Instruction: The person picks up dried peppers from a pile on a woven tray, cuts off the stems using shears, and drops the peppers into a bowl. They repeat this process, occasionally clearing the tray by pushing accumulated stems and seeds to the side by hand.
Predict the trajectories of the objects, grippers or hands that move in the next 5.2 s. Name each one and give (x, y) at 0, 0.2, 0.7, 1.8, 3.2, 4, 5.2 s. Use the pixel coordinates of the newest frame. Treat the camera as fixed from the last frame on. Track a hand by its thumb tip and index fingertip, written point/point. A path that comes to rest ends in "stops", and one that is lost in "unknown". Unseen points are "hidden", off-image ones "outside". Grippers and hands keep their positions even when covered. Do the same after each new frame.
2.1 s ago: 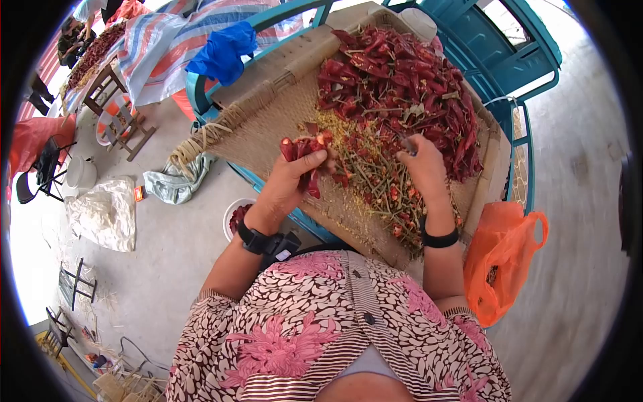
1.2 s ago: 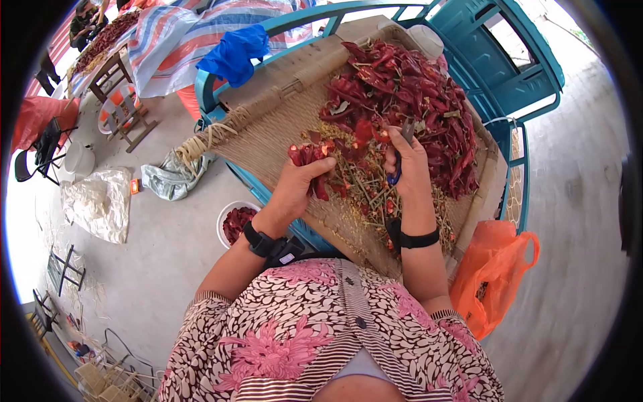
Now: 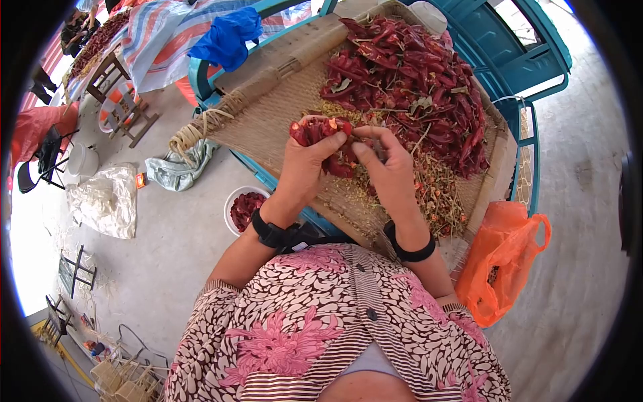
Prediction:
small blue-handled shears: (376, 148) (370, 147) (373, 148) (352, 157) (392, 156) (384, 160) (432, 156)
bunch of dried red peppers: (320, 135) (317, 135) (332, 150) (325, 157) (333, 156) (330, 155) (271, 150)
left hand: (341, 133)/(338, 124) (339, 135)/(335, 124) (338, 151)/(338, 132) (327, 156)/(332, 145) (351, 172)/(351, 147) (357, 164)/(353, 163) (296, 154)/(289, 144)
right hand: (357, 146)/(359, 140) (356, 147)/(362, 133) (356, 150)/(358, 137) (352, 162)/(351, 149) (363, 162)/(367, 147) (359, 155)/(366, 148) (421, 155)/(432, 150)

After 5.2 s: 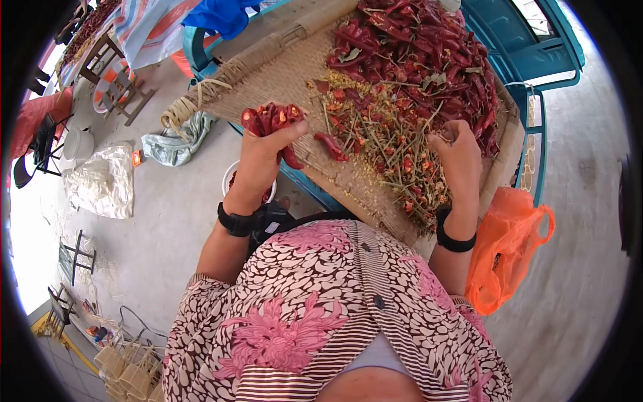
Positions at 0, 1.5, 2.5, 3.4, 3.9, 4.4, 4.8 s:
small blue-handled shears: (447, 136) (381, 158) (419, 151) (403, 145) (402, 145) (412, 166) (388, 167)
bunch of dried red peppers: (273, 122) (300, 111) (220, 181) hidden hidden hidden hidden
left hand: (302, 126)/(294, 116) (321, 108)/(322, 99) (231, 190)/(230, 177) (268, 211)/(276, 196) (334, 154)/(338, 141) (351, 154)/(353, 142) (364, 161)/(358, 157)
right hand: (435, 134)/(446, 130) (360, 151)/(352, 156) (401, 142)/(403, 137) (391, 144)/(395, 135) (397, 149)/(403, 140) (397, 169)/(405, 154) (372, 165)/(380, 159)

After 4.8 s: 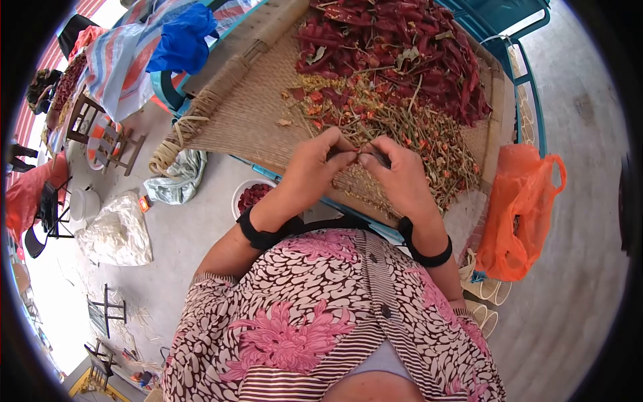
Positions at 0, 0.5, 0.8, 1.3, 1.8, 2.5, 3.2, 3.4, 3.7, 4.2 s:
small blue-handled shears: (380, 157) (409, 154) (447, 147) (405, 152) (397, 151) (381, 150) (389, 109) (362, 109) (392, 99) (403, 111)
handful of red pepper pieces: (357, 154) (352, 150) (357, 146) (365, 142) (371, 138) hidden hidden (317, 134) (330, 127) (352, 116)
left hand: (353, 157)/(347, 154) (353, 151)/(353, 146) (320, 120)/(329, 111) (345, 141)/(352, 134) (369, 140)/(374, 138) (368, 141)/(365, 147) (318, 115)/(329, 115) (318, 115)/(327, 111) (331, 118)/(337, 113) (346, 106)/(355, 105)
right hand: (363, 159)/(370, 151) (395, 146)/(386, 154) (435, 143)/(442, 139) (396, 154)/(402, 150) (382, 148)/(381, 147) (369, 138)/(371, 131) (381, 111)/(380, 104) (374, 107)/(360, 99) (380, 102)/(375, 97) (380, 103)/(377, 98)

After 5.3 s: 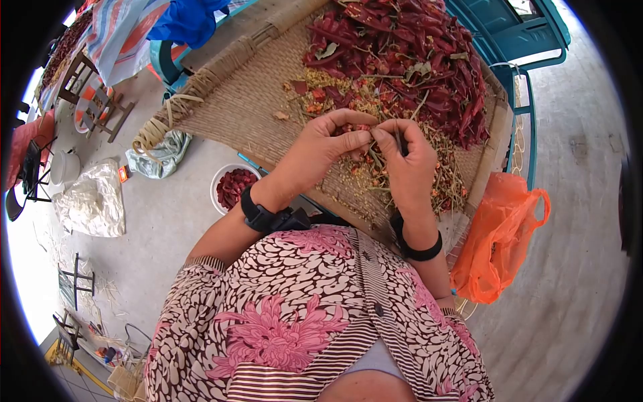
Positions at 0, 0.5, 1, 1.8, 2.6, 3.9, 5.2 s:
small blue-handled shears: (401, 144) (395, 156) (392, 151) (341, 95) (360, 121) (364, 147) (383, 117)
handful of red pepper pieces: (351, 131) (356, 141) (362, 154) (296, 122) (314, 105) (345, 152) (316, 119)
left hand: (365, 131)/(372, 121) (364, 135)/(364, 143) (354, 144)/(350, 152) (293, 104)/(303, 100) (323, 113)/(333, 110) (343, 150)/(358, 153) (339, 121)/(339, 106)
right hand: (376, 135)/(382, 130) (379, 130)/(380, 127) (391, 126)/(384, 132) (339, 99)/(350, 93) (334, 121)/(333, 107) (354, 118)/(354, 120) (358, 114)/(357, 112)

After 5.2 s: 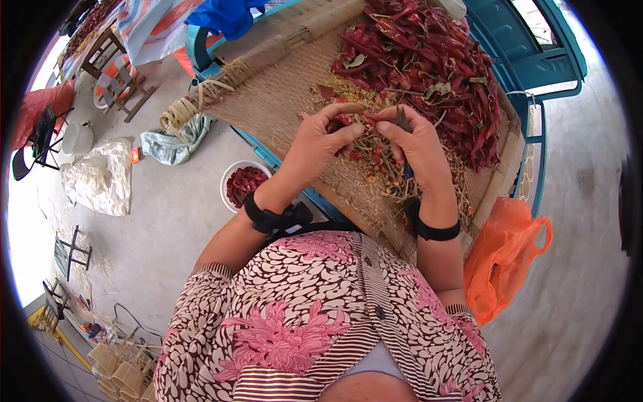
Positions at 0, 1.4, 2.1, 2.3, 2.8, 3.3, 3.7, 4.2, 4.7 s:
small blue-handled shears: (403, 129) (381, 105) (329, 89) (349, 85) (383, 132) (436, 156) (450, 174) (442, 189) (423, 158)
handful of red pepper pieces: (342, 123) (311, 104) (284, 103) (289, 105) (300, 108) (342, 131) (352, 137) (380, 167) (385, 186)
heap of pepper stems and seeds: (386, 161) (386, 161) (386, 161) (386, 161) (385, 170) (411, 173) (419, 174) (423, 181) (415, 188)
left hand: (363, 127)/(364, 114) (329, 101)/(330, 93) (291, 95)/(294, 86) (300, 95)/(301, 89) (318, 103)/(316, 99) (349, 142)/(347, 129) (351, 142)/(351, 131) (367, 168)/(383, 154) (374, 188)/(390, 177)
right hand: (380, 123)/(380, 121) (359, 101)/(359, 96) (330, 97)/(335, 83) (347, 91)/(353, 82) (378, 141)/(384, 132) (421, 151)/(421, 154) (436, 175)/(441, 169) (439, 196)/(441, 180) (422, 166)/(420, 147)

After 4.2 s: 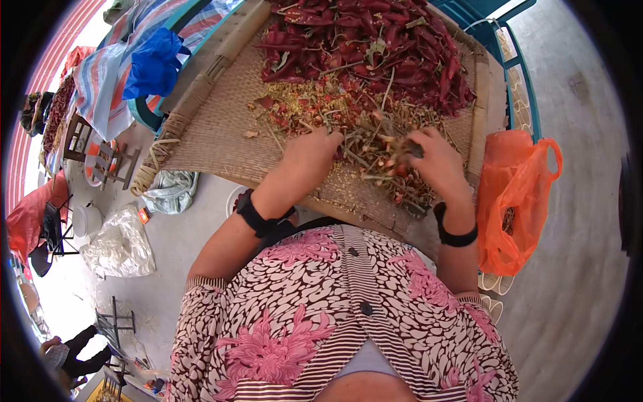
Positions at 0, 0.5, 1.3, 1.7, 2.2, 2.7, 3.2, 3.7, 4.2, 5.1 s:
small blue-handled shears: (413, 150) (380, 126) (389, 115) (387, 116) (383, 118) (386, 126) (400, 119) (375, 98) (398, 105) (390, 100)
handful of red pepper pieces: (338, 153) (348, 170) (331, 170) (323, 155) (318, 146) (328, 140) (294, 134) (287, 134) (289, 134) (300, 144)
dried red pepper: hidden hidden hidden hidden hidden hidden (376, 94) (368, 88) (365, 93) (293, 136)
left hand: (325, 158)/(336, 138) (338, 175)/(351, 158) (334, 179)/(347, 158) (341, 155)/(345, 147) (341, 144)/(340, 145) (353, 139)/(354, 132) (314, 124)/(317, 124) (299, 123)/(304, 128) (302, 122)/(308, 125) (299, 116)/(304, 136)
right hand: (411, 158)/(409, 140) (382, 134)/(373, 116) (394, 120)/(390, 111) (390, 124)/(389, 114) (388, 125)/(389, 116) (368, 132)/(367, 126) (388, 123)/(392, 115) (373, 101)/(377, 89) (374, 104)/(379, 102) (386, 111)/(394, 102)

